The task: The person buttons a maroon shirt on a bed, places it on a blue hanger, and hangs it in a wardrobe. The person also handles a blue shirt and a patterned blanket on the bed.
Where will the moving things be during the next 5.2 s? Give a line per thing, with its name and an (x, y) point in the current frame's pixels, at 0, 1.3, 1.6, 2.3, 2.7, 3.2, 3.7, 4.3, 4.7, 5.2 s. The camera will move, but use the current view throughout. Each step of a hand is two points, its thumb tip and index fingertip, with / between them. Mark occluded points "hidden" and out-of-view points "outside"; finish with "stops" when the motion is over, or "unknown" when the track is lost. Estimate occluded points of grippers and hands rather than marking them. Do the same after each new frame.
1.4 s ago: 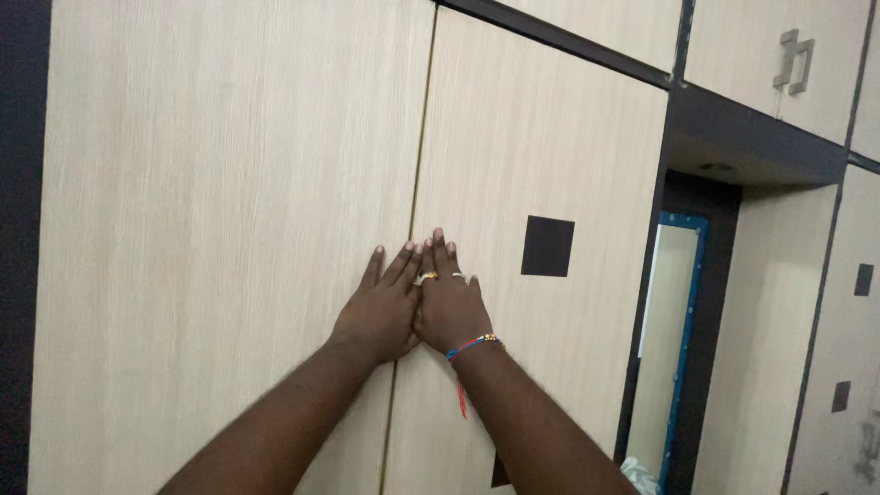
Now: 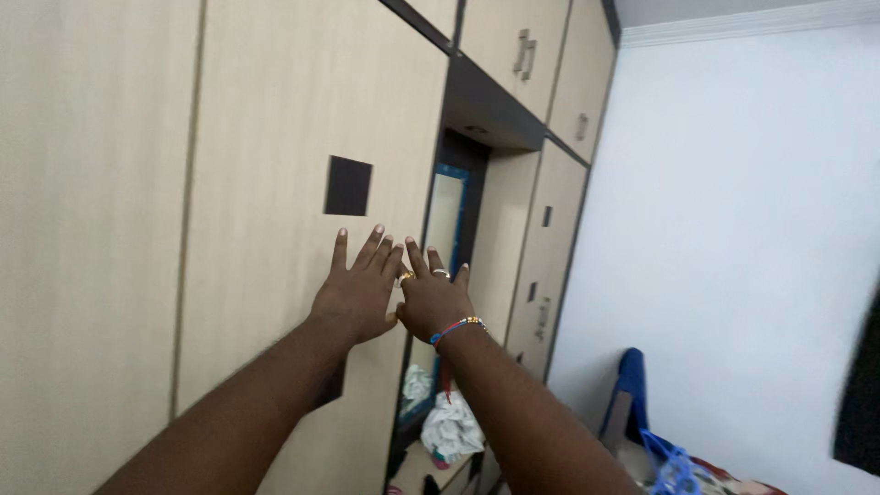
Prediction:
left hand: (393, 317)/(395, 246) outside outside outside unknown
right hand: (403, 307)/(398, 259) outside outside unknown

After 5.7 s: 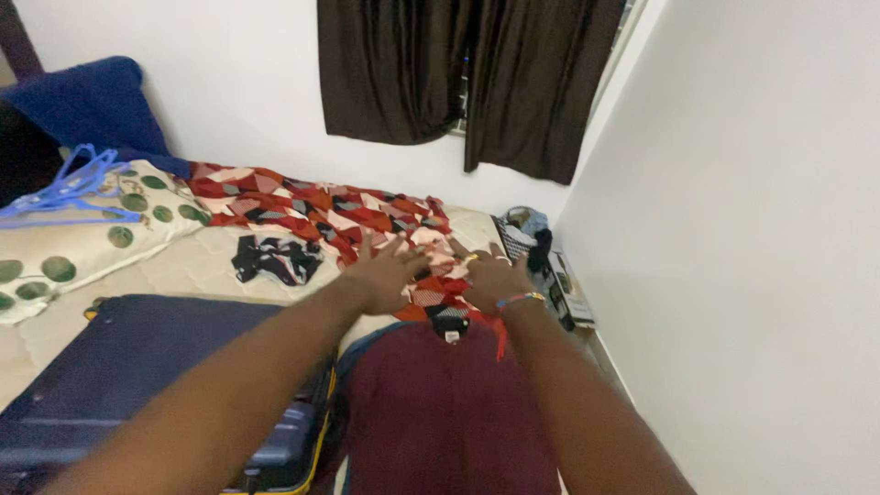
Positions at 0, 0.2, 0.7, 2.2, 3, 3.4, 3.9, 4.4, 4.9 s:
maroon button-up shirt: (447, 417) (447, 417) (447, 417) (447, 417) (439, 400) (444, 401) (427, 346) (366, 304) (253, 314)
left hand: (409, 302)/(430, 254) (392, 300)/(415, 261) (436, 299)/(442, 275) (421, 327)/(416, 306) (421, 341)/(414, 310) (421, 332)/(424, 321) (415, 283)/(401, 284) (304, 221)/(311, 202) (100, 127)/(113, 127)
right hand: (467, 294)/(455, 241) (475, 287)/(468, 228) (515, 281)/(505, 229) (489, 330)/(491, 296) (480, 327)/(475, 322) (474, 320)/(462, 315) (478, 265)/(471, 258) (433, 192)/(426, 183) (295, 147)/(314, 120)

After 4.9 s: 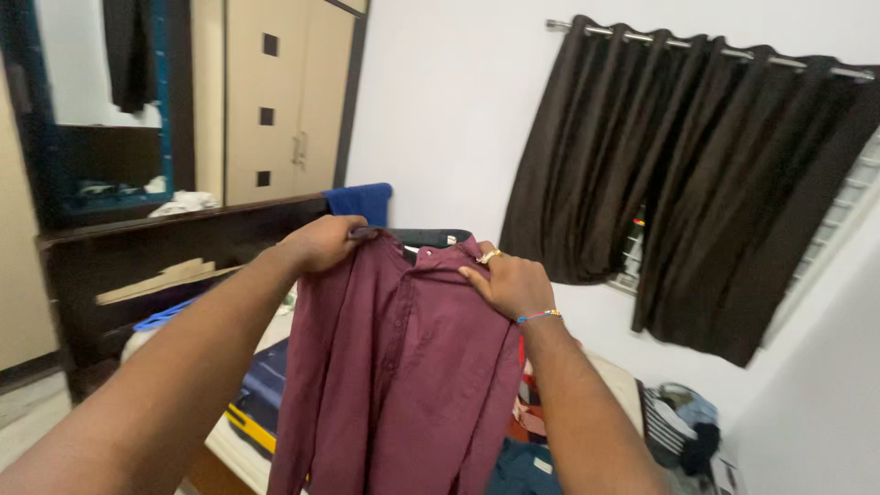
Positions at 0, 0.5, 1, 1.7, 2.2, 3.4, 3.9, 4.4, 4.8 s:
maroon button-up shirt: (399, 374) (328, 371) (319, 332) (267, 366) (279, 375) (296, 416) (327, 420) (334, 414) (317, 411)
left hand: (364, 236)/(369, 236) (263, 236)/(274, 232) (248, 207)/(243, 201) (218, 294)/(235, 300) (216, 325)/(236, 326) (309, 403)/(350, 377) (339, 410)/(377, 387) (366, 384)/(382, 373) (299, 367)/(306, 346)
right hand: (463, 266)/(480, 251) (407, 244)/(428, 253) (394, 247)/(369, 228) (350, 298)/(338, 304) (345, 330)/(334, 311) (357, 419)/(373, 425) (440, 420)/(454, 437) (405, 392)/(408, 387) (314, 380)/(329, 360)

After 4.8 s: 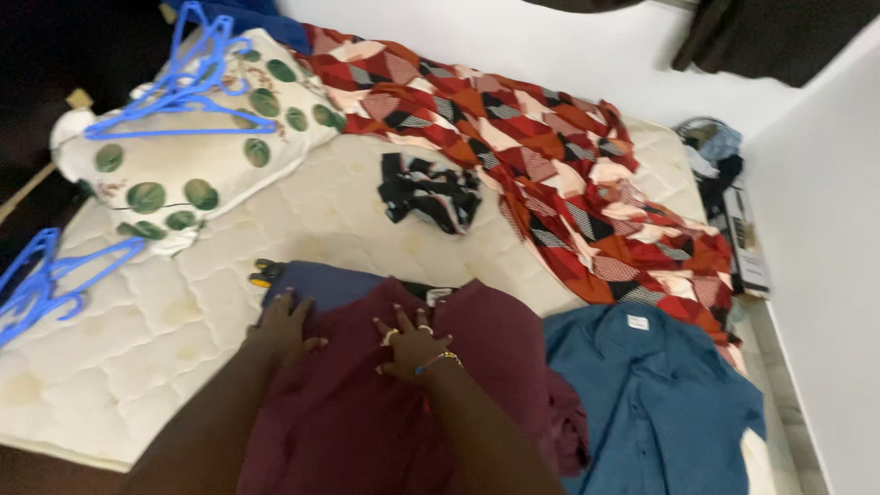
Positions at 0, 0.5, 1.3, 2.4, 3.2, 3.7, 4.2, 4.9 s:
maroon button-up shirt: (399, 406) (375, 389) (373, 382) (386, 385) (385, 378) (378, 377) (371, 379) (378, 392)
left hand: (329, 342)/(314, 293) (278, 332)/(274, 324) (350, 320)/(365, 306) (387, 318)/(400, 309) (394, 327)/(395, 321) (392, 331)/(392, 317) (375, 349)/(389, 339) (381, 363)/(388, 364)
right hand: (377, 375)/(375, 319) (352, 350)/(368, 304) (394, 327)/(410, 317) (408, 307)/(413, 311) (414, 322)/(418, 326) (406, 326)/(412, 325) (387, 344)/(408, 341) (409, 363)/(416, 362)

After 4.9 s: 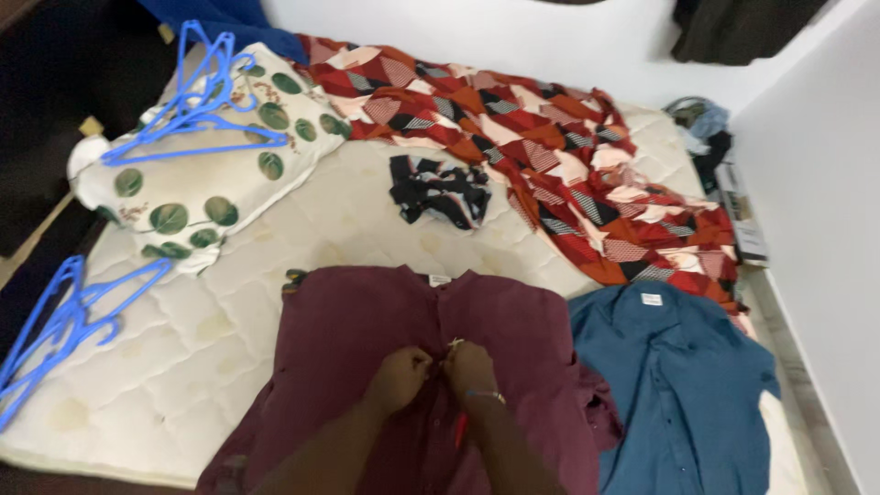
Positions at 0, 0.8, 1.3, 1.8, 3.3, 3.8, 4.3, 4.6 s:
maroon button-up shirt: (419, 392) (439, 399) (439, 394) (436, 399) (435, 376) (432, 390) stops
left hand: (421, 363)/(426, 364) (437, 362)/(437, 375) (439, 360)/(438, 364) (410, 364)/(399, 353) (430, 362)/(429, 354) (431, 366)/(427, 363) (430, 376)/(429, 375) (422, 374)/(426, 374)
right hand: (445, 361)/(451, 360) (454, 365)/(449, 370) (454, 366)/(451, 371) (461, 376)/(459, 360) (449, 355)/(451, 359) (443, 361)/(442, 366) (442, 370)/(436, 368) (440, 371)/(442, 370)

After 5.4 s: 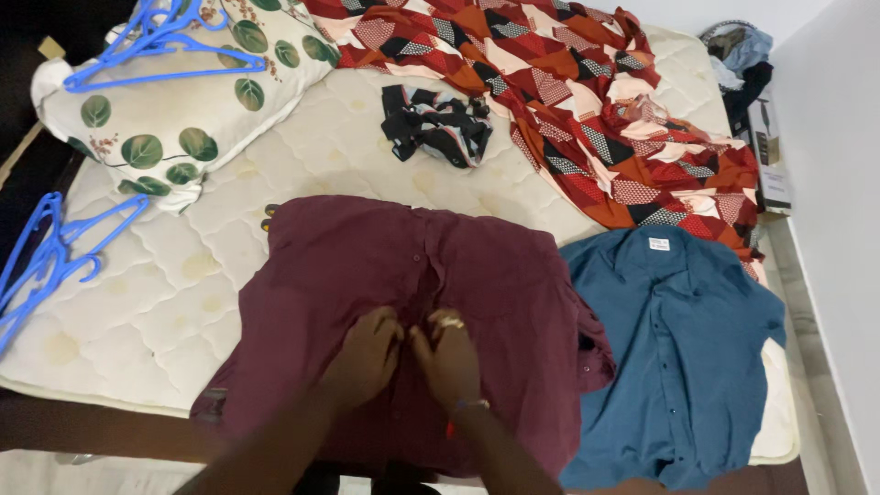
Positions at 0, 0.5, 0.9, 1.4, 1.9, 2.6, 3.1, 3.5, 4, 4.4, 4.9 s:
left hand: (394, 348)/(399, 332) (383, 348)/(394, 302) (398, 305)/(400, 287) (407, 321)/(408, 314) (404, 321)/(408, 320) (373, 326)/(353, 282) (377, 287)/(365, 243) (390, 314)/(392, 277) (405, 307)/(408, 298) (412, 297)/(412, 300) (399, 294)/(405, 300)
right hand: (416, 330)/(433, 320) (403, 327)/(414, 323) (413, 305)/(421, 312) (418, 324)/(428, 326) (417, 321)/(419, 318) (420, 319)/(428, 295) (437, 263)/(444, 241) (409, 300)/(429, 296) (422, 298)/(425, 300) (419, 299)/(418, 305) (425, 299)/(425, 297)

